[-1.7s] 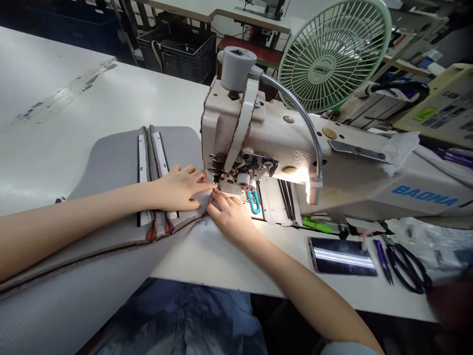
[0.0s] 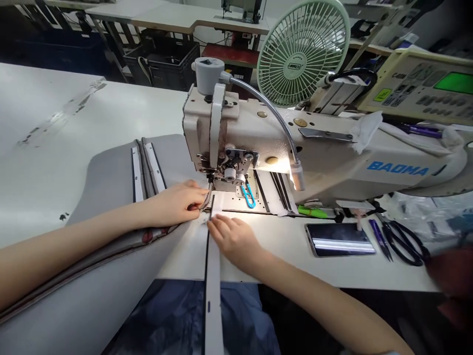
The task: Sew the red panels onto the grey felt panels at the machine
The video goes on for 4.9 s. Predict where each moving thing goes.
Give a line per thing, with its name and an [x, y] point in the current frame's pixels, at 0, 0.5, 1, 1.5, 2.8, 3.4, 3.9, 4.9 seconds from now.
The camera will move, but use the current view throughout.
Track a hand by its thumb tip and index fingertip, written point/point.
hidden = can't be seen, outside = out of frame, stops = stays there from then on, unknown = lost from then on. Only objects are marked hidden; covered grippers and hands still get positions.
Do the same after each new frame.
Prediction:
grey felt and red seat cover assembly: [129, 217] [136, 218] [137, 218] [134, 218] [141, 207] [136, 208] [131, 206] [130, 197]
white plastic strip with black edge: [214, 281] [199, 269] [200, 269] [199, 269] [202, 261] [197, 264] [199, 244] [202, 218]
left hand: [199, 208]/[188, 213] [200, 208]/[195, 215] [201, 209]/[197, 216] [203, 209]/[195, 216] [203, 197]/[201, 198] [199, 204]/[201, 207] [207, 196]/[204, 200] [203, 209]/[206, 197]
right hand: [216, 229]/[206, 225] [205, 223]/[200, 217] [205, 226]/[199, 218] [206, 224]/[201, 218] [208, 217]/[203, 213] [199, 238]/[202, 216] [202, 222]/[204, 206] [190, 281]/[198, 232]

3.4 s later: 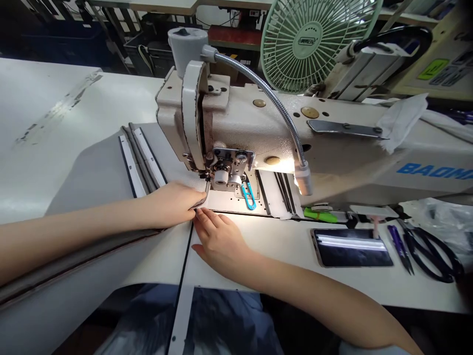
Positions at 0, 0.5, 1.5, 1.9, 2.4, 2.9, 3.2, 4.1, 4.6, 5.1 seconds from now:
grey felt and red seat cover assembly: [122, 212] [116, 210] [115, 201] [115, 193] [123, 184] [129, 174] [129, 168] [130, 150] [132, 137] [130, 125]
white plastic strip with black edge: [188, 271] [192, 249] [197, 220] [197, 218] [200, 208] [202, 203] [206, 200] hidden hidden hidden
left hand: [192, 207]/[195, 209] [201, 197]/[198, 202] [196, 213]/[201, 199] [198, 205]/[204, 199] [194, 207]/[204, 191] [195, 209]/[204, 196] [199, 202]/[204, 197] [190, 212]/[198, 206] [197, 190]/[202, 192] [193, 187]/[204, 188]
right hand: [192, 243]/[196, 218] [196, 225]/[200, 207] [182, 287]/[192, 236] [179, 280]/[189, 239] [197, 243]/[190, 229] [201, 236]/[199, 235] [203, 228]/[201, 228] [205, 218]/[202, 217] [213, 202]/[207, 197] [214, 200]/[208, 192]

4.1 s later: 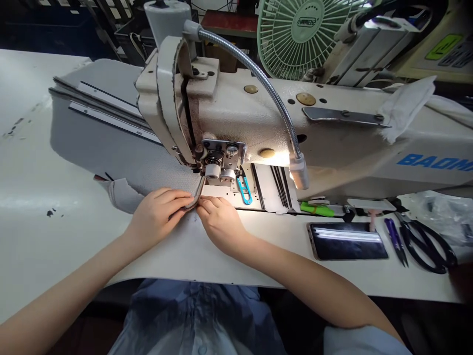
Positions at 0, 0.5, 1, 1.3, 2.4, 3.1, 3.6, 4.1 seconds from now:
grey felt and red seat cover assembly: [118, 143] [121, 129] [118, 117] [128, 117] [127, 117] [60, 280] [64, 276] [68, 272]
left hand: [184, 207]/[193, 201] [191, 184]/[197, 186] [187, 181]/[199, 182] [191, 180]/[199, 179] [174, 159]/[178, 151] [7, 196]/[24, 192] unknown
right hand: [200, 212]/[198, 212] [209, 197]/[202, 191] [210, 194]/[203, 187] [209, 195]/[202, 189] [209, 193]/[201, 190] [131, 228]/[152, 221] [65, 201]/[76, 194] [167, 203]/[168, 200]

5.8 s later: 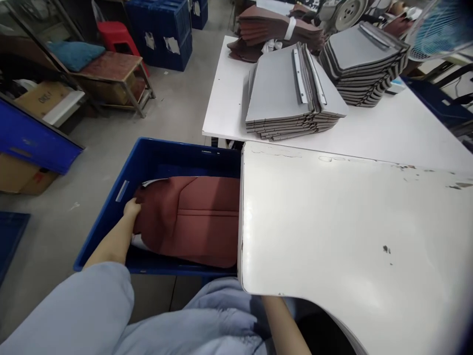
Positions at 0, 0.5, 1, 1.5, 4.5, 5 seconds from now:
grey felt and red seat cover assembly: [194, 219] [186, 221] [173, 220] hidden hidden hidden
left hand: [148, 202]/[142, 201] [188, 206]/[178, 194] [189, 205]/[176, 191] outside unknown

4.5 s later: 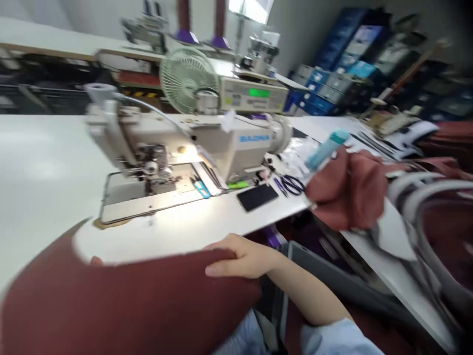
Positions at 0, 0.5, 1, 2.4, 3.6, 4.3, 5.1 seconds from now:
red panel: [126, 301] [60, 285] [50, 288] outside [34, 311] [103, 288] [111, 278]
right hand: [206, 279]/[185, 269] [142, 235]/[132, 218] [68, 235]/[54, 214] [79, 213]/[61, 208] [83, 215]/[57, 207] [137, 240]/[118, 239] [138, 238]/[120, 236]

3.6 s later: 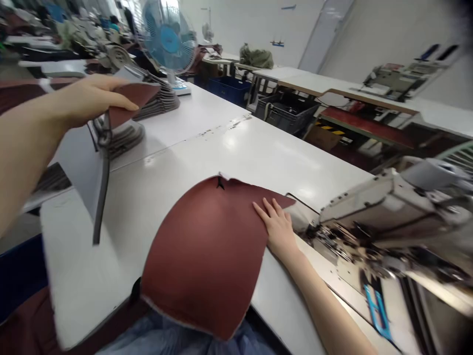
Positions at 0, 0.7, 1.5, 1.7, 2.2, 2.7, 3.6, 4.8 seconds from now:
red panel: [207, 251] [245, 311] [253, 312] [254, 313] [262, 324] [262, 322] [265, 317] [254, 305]
grey felt panel with white strips: [92, 148] [281, 230] [296, 238] [297, 239] [300, 237] [302, 238] [309, 240] [317, 232]
left hand: [142, 91]/[153, 97] [282, 264]/[287, 258] [285, 259]/[304, 252] [285, 259]/[304, 252] [295, 261]/[307, 253] [297, 260]/[309, 254] [300, 259]/[308, 257] [286, 242]/[305, 252]
right hand: [259, 222]/[253, 204] [278, 294]/[267, 271] [278, 291]/[270, 270] [279, 290]/[270, 270] [288, 291]/[278, 269] [290, 293]/[279, 270] [298, 294]/[288, 270] [297, 289]/[293, 257]

